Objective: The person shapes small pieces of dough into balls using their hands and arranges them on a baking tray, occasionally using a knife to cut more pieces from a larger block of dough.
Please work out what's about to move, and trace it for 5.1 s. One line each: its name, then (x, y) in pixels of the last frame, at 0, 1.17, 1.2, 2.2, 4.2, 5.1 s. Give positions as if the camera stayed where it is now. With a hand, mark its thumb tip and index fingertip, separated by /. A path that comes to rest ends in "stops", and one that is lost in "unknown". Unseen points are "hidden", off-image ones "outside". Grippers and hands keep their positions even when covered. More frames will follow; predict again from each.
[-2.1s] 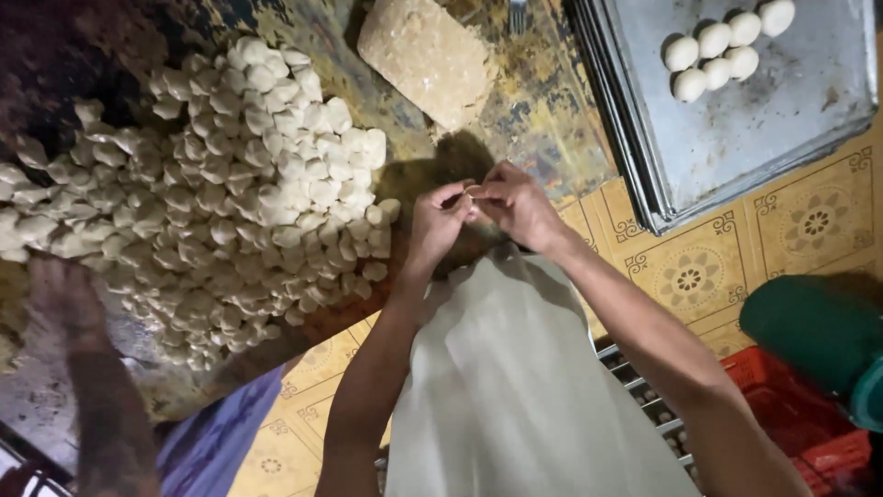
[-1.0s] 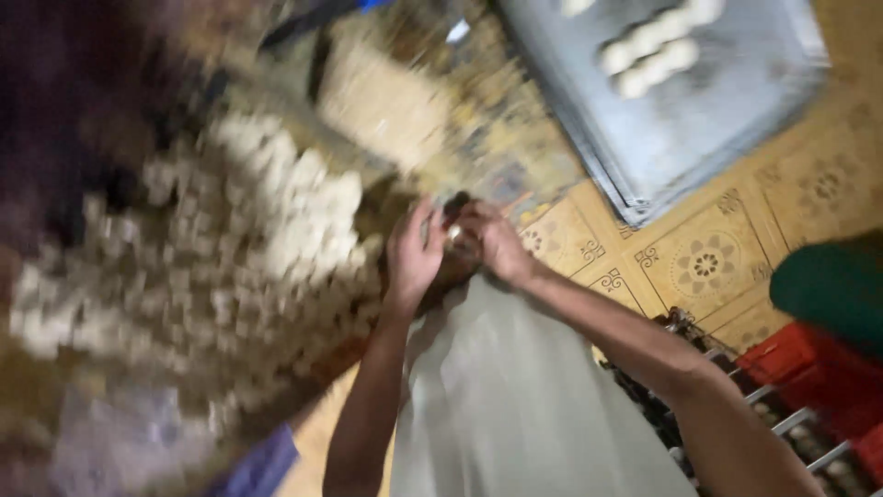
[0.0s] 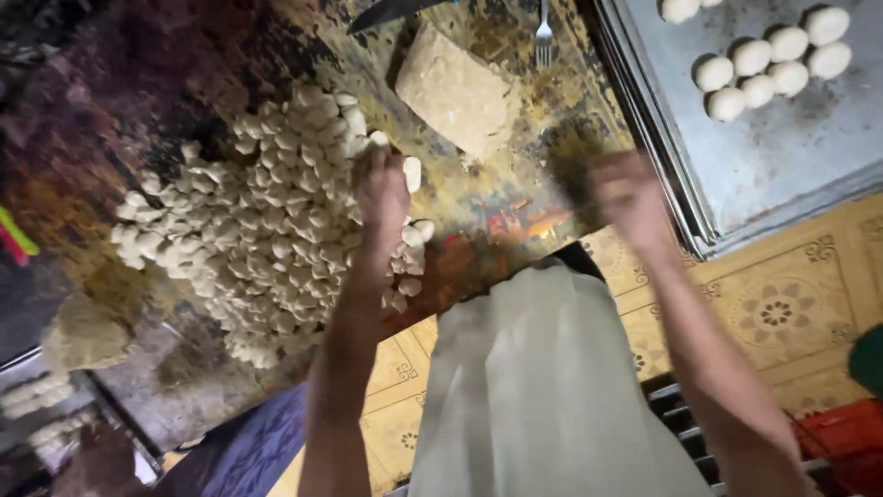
small dough ball: (378, 146) (493, 189) (493, 187) (503, 214) (850, 23) (850, 23)
small dough ball: hidden hidden hidden hidden (305, 198) (470, 206)
left hand: (397, 174)/(398, 164) (479, 206)/(481, 198) (478, 206)/(480, 200) (488, 230)/(489, 212) (326, 203)/(319, 202) (486, 210)/(477, 197)
right hand: (600, 182)/(597, 171) (488, 219)/(477, 212) (488, 227)/(474, 214) (491, 227)/(482, 220) (547, 187)/(546, 175) (484, 195)/(480, 188)

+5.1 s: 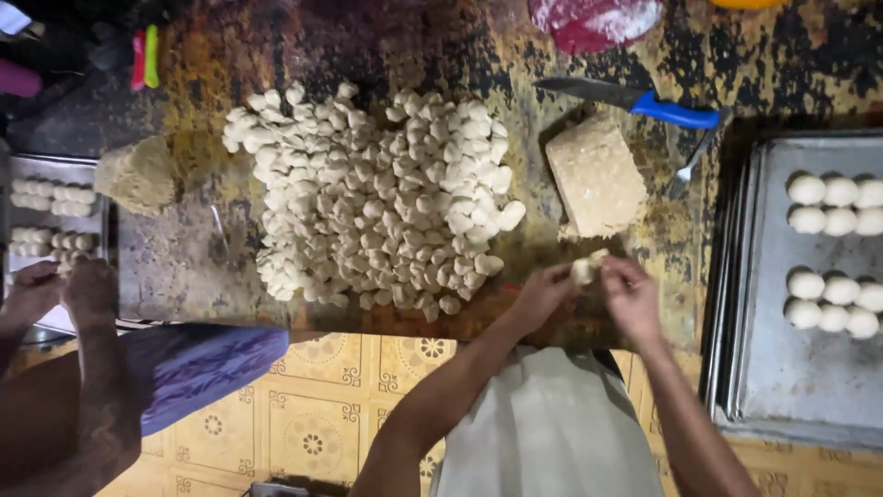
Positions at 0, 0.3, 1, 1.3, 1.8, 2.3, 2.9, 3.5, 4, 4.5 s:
small dough ball: (584, 271) (568, 277) (569, 290) (579, 305) (579, 304) (875, 352) outside stops
small dough ball: hidden hidden hidden hidden hidden hidden (587, 214) (580, 239) (568, 290) (548, 271)
left hand: (587, 281)/(580, 266) (572, 280)/(568, 266) (572, 297)/(576, 278) (575, 300)/(576, 295) (574, 324)/(583, 301) (612, 319)/(625, 307) (542, 238)/(545, 225) (559, 252)/(551, 243) (555, 287)/(556, 276) (555, 274)/(551, 266)
right hand: (600, 269)/(598, 261) (588, 291)/(590, 272) (576, 300)/(570, 285) (583, 306)/(581, 295) (584, 307)/(583, 300) (860, 345)/(859, 342) (862, 356)/(850, 345) (620, 232)/(630, 222) (613, 244)/(623, 249) (576, 287)/(586, 274)

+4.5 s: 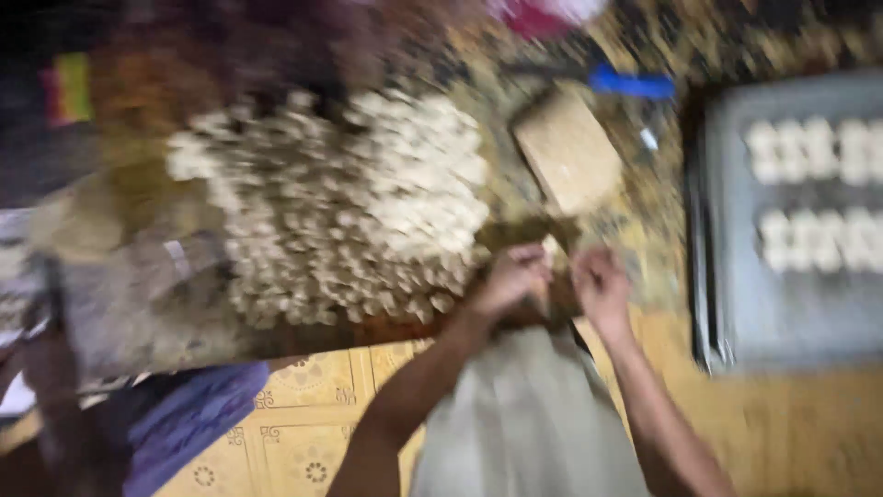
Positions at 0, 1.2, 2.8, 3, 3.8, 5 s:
small dough ball: (552, 253) (575, 281) hidden outside stops
small dough ball: hidden hidden hidden (476, 192) (579, 263) (578, 244)
left hand: (550, 256)/(544, 250) (583, 279)/(585, 272) (468, 203)/(472, 184) (469, 195)/(470, 192) (570, 274)/(562, 262) (570, 252)/(566, 242)
right hand: (575, 265)/(582, 251) (587, 279)/(586, 273) unknown

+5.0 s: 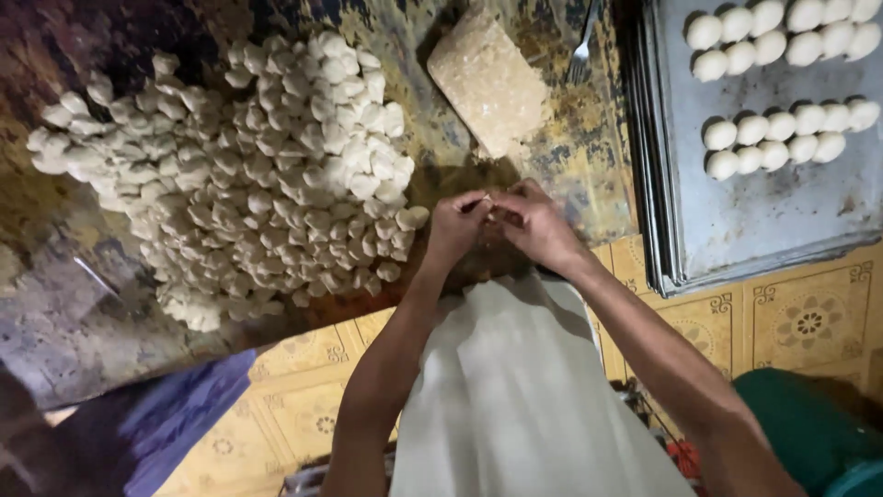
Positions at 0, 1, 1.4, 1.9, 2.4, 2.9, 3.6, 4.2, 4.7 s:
small dough ball: (488, 206) (507, 226) (731, 185) (773, 171) (812, 158) (849, 146) stops
small dough ball: hidden hidden hidden hidden (358, 173) (466, 251) (497, 207) (498, 217) (508, 231)
left hand: (494, 206)/(490, 195) (502, 225)/(499, 186) (536, 228)/(538, 203) (555, 219)/(558, 202) (366, 184)/(365, 180) (474, 252)/(466, 238) (501, 217)/(493, 192) (497, 228)/(498, 207) (506, 232)/(510, 217)
right hand: (503, 222)/(492, 200) (516, 226)/(512, 215) (735, 195)/(730, 194) (813, 153)/(820, 142) (536, 211)/(537, 200) (508, 156)/(514, 161) (504, 206)/(502, 186) (504, 224)/(498, 214) (509, 230)/(507, 222)

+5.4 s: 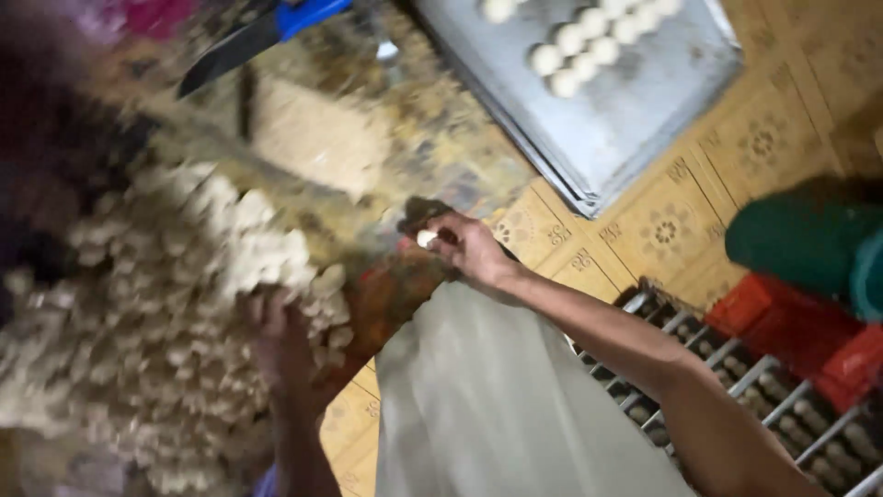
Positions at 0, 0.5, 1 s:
small dough ball: (428, 239) (613, 120) (584, 147)
small dough ball: (273, 294) (417, 240) (384, 271)
left hand: (292, 306)/(287, 293) (421, 252)/(411, 230) (394, 277)/(386, 268)
right hand: (425, 243)/(426, 230) (592, 151)/(604, 128) (380, 199)/(380, 189)

